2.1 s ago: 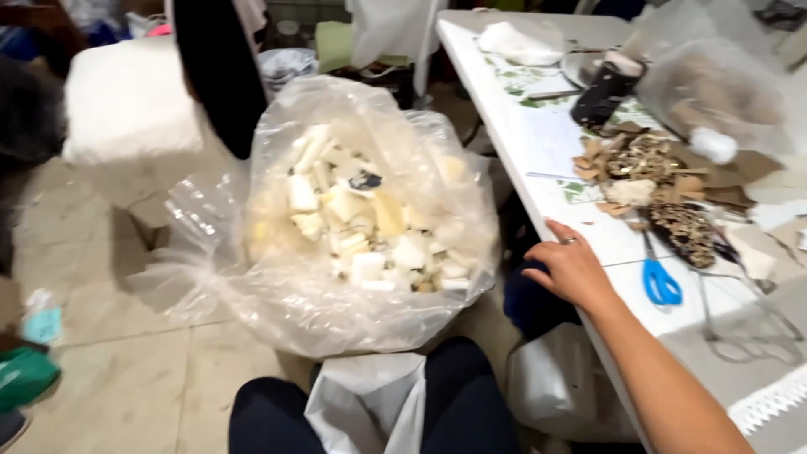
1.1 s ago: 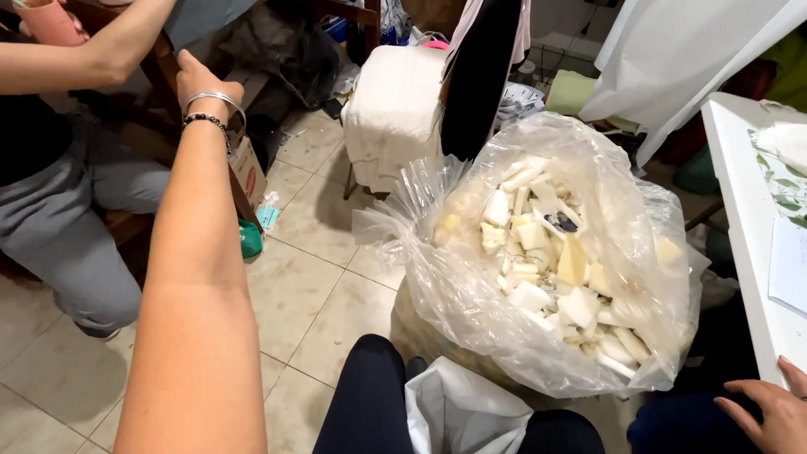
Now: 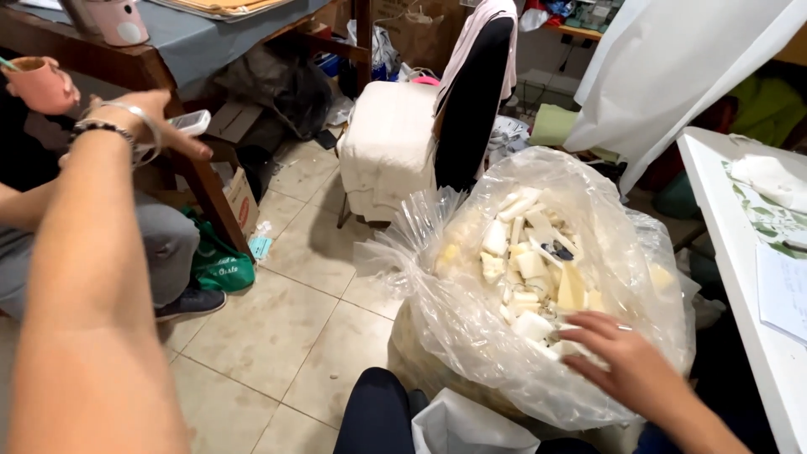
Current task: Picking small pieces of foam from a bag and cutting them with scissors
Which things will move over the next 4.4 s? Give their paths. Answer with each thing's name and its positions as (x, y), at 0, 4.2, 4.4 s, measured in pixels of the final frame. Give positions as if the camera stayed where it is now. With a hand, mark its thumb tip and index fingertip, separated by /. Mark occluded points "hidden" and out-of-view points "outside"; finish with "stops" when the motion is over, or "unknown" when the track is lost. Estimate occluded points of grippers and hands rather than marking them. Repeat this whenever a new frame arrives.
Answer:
white fabric pouch: (469, 426) (469, 426) outside
white remote control: (187, 124) outside outside
right hand: (565, 362)/(560, 338) (773, 382)/(781, 364) (619, 354)/(604, 333)

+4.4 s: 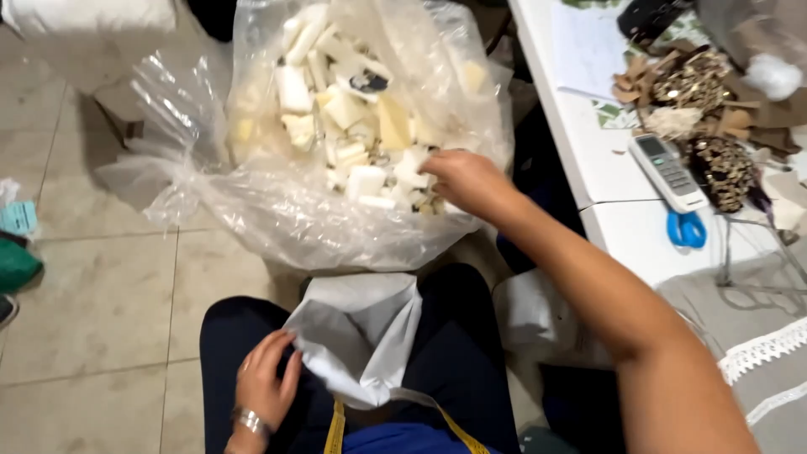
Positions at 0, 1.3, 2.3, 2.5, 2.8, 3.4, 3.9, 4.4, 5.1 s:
blue-handled scissors: (683, 224) hidden hidden (683, 224) (692, 225) (592, 308) (382, 386) (389, 376) (394, 367)
white fabric pouch: (357, 335) (361, 322) stops
thin flat white foam piece: hidden hidden (327, 359) (329, 348) (336, 345) (347, 340) (347, 344) (346, 348) (341, 344)
left hand: (298, 358)/(294, 337) (296, 360)/(300, 301) (328, 362)/(330, 353) (331, 358)/(330, 348) (333, 354)/(331, 344) (342, 355)/(336, 343) (341, 352)/(340, 346) (345, 352)/(345, 346) (339, 345)/(342, 346)
right hand: (443, 181)/(425, 165) (409, 306)/(406, 305) (620, 187)/(608, 186) (701, 221)/(702, 207) (689, 230)/(724, 209) (579, 286)/(573, 270) (376, 401)/(372, 389) (386, 387)/(384, 391) (385, 375)/(391, 386)

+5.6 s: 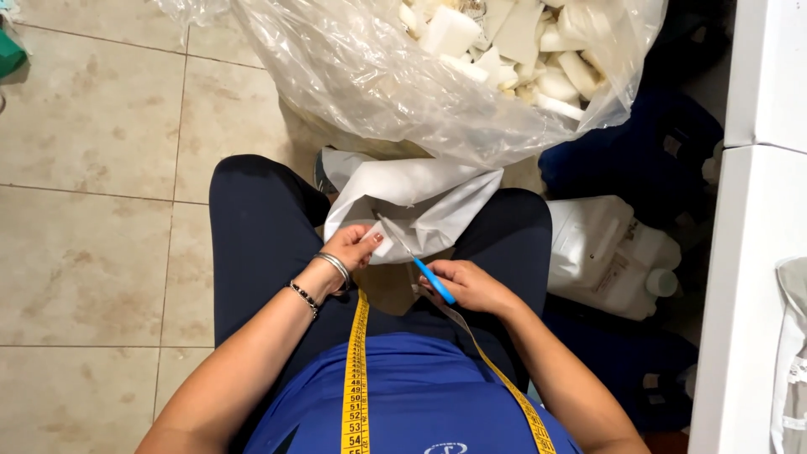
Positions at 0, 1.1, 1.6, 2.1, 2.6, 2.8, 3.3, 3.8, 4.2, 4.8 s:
blue-handled scissors: (424, 270) (416, 271) (436, 263) (477, 285) (474, 286) (458, 287) (418, 279) (443, 219) (405, 246) (386, 266)
white fabric pouch: (410, 204) (410, 204) (410, 204) (410, 204) (410, 204) (410, 204) (410, 204) (389, 205) (404, 194) (377, 201)
thick white foam block: (449, 32) (449, 32) (449, 32) (445, 57) (441, 89) (365, 204) (361, 231) (358, 228) (374, 206) (347, 184)
left hand: (382, 234)/(381, 238) (373, 227)/(373, 232) (389, 229)/(386, 217) (443, 58)/(443, 28) (425, 90)/(432, 40) (350, 200)/(352, 178) (375, 232)/(365, 212) (374, 232)/(348, 202) (382, 210)/(381, 172) (341, 179)/(333, 139)
right hand: (423, 283)/(423, 289) (405, 276)/(414, 293) (437, 265)/(426, 287) (478, 297)/(463, 294) (471, 295)/(459, 287) (453, 309)/(443, 288) (416, 298)/(417, 278) (444, 240)/(448, 221) (423, 266)/(401, 232) (406, 275)/(384, 241)

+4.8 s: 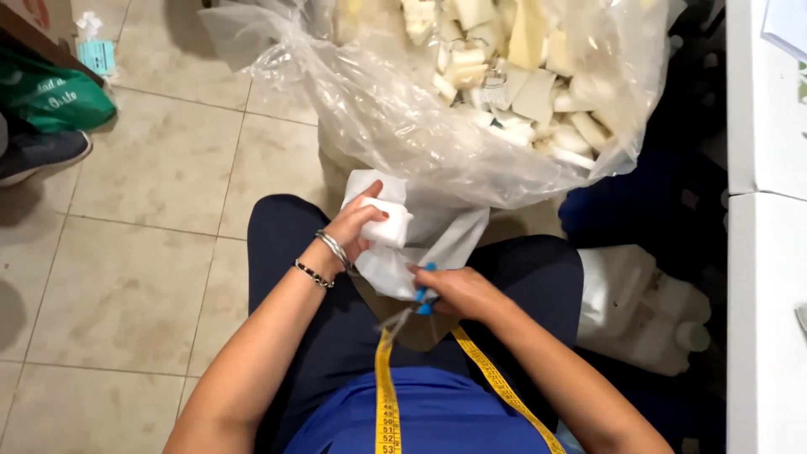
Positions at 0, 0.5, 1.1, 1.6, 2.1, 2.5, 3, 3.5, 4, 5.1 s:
blue-handled scissors: (417, 300) (495, 298) (501, 358) (479, 304) (441, 228) (477, 217) (484, 217) (507, 242) (463, 310) (465, 308)
white fabric pouch: (414, 237) (421, 244) (420, 279) (417, 250) (404, 243) (412, 247) (417, 254) (428, 250) (436, 254) (436, 254)
thick white foam block: (386, 223) (341, 258) hidden hidden hidden hidden hidden (406, 284) (410, 279) (406, 277)
left hand: (382, 217)/(377, 183) (348, 242)/(334, 201) (379, 256)/(367, 234) (376, 223)/(389, 191) (385, 239)/(402, 215) (390, 306)/(390, 305) (394, 323)/(396, 313) (419, 297)/(419, 293) (420, 274)/(412, 263) (415, 277)/(407, 259)
right hand: (436, 311)/(416, 276) (506, 306)/(496, 281) (518, 347)/(502, 339) (496, 315)/(480, 289) (446, 249)/(458, 225) (484, 232)/(495, 221) (488, 225)/(501, 220) (502, 254)/(511, 224) (467, 327)/(465, 309) (462, 320)/(465, 331)

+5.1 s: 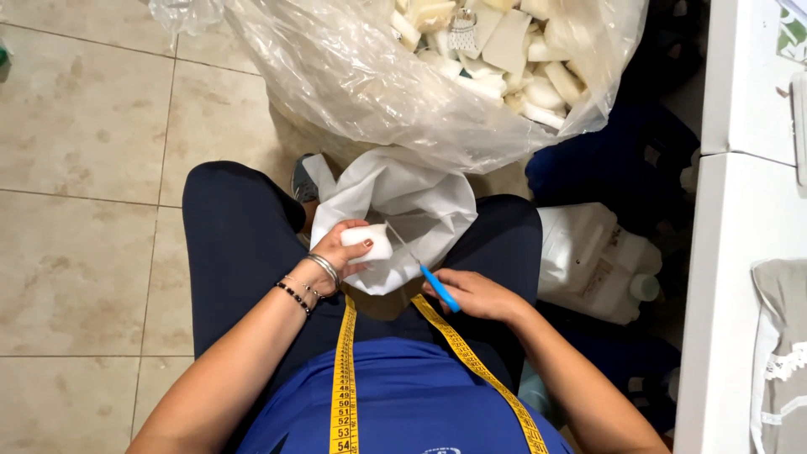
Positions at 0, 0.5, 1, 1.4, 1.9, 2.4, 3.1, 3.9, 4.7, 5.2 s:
blue-handled scissors: (427, 275) (419, 282) (419, 281) (412, 281) (414, 279) (413, 271) (414, 280) (407, 285) (422, 284) (405, 285)
left hand: (375, 243)/(366, 223) (384, 251)/(375, 232) (378, 240)/(363, 224) (384, 249)/(374, 236) (376, 236)/(367, 226) (374, 237)/(362, 223) (381, 247)/(375, 237) (375, 249)/(368, 233) (371, 230)/(364, 216) (379, 244)/(366, 232)
right hand: (425, 288)/(429, 297) (412, 295)/(420, 309) (415, 297)/(421, 295) (405, 291)/(410, 300) (409, 286)/(412, 304) (408, 283)/(410, 291) (409, 289)/(411, 291) (401, 297)/(409, 306) (415, 296)/(418, 296) (401, 298)/(405, 302)

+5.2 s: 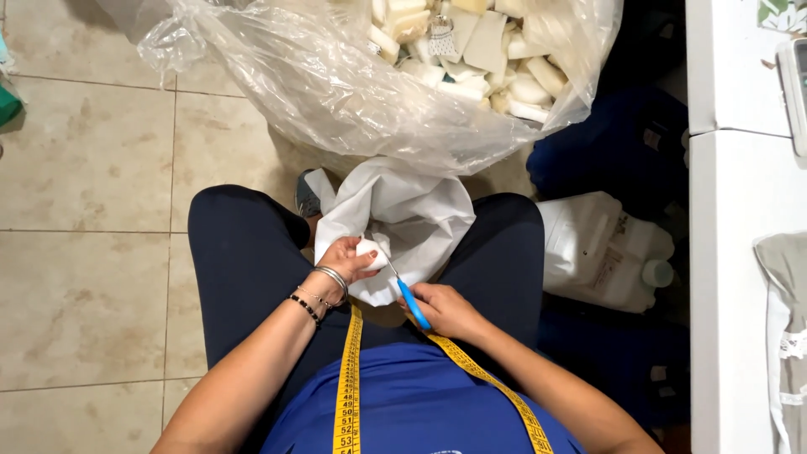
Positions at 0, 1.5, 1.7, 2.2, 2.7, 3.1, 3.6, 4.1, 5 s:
blue-handled scissors: (403, 290) (405, 287) (407, 283) (416, 289) (413, 285) (411, 287) (405, 288) (412, 281) (432, 276)
left hand: (378, 252)/(365, 241) (378, 258)/(374, 256) (382, 265)/(379, 259) (373, 252)/(371, 254) (367, 239)/(372, 244) (376, 255)/(378, 263) (380, 254)/(381, 257) (374, 251)/(373, 248) (382, 258)/(376, 253)
right hand: (400, 302)/(405, 307) (398, 297)/(408, 313) (400, 295)/(406, 310) (409, 296)/(417, 303) (415, 306)/(418, 296) (409, 301)/(412, 301) (400, 297)/(406, 311) (406, 296)/(413, 310) (426, 291)/(432, 307)

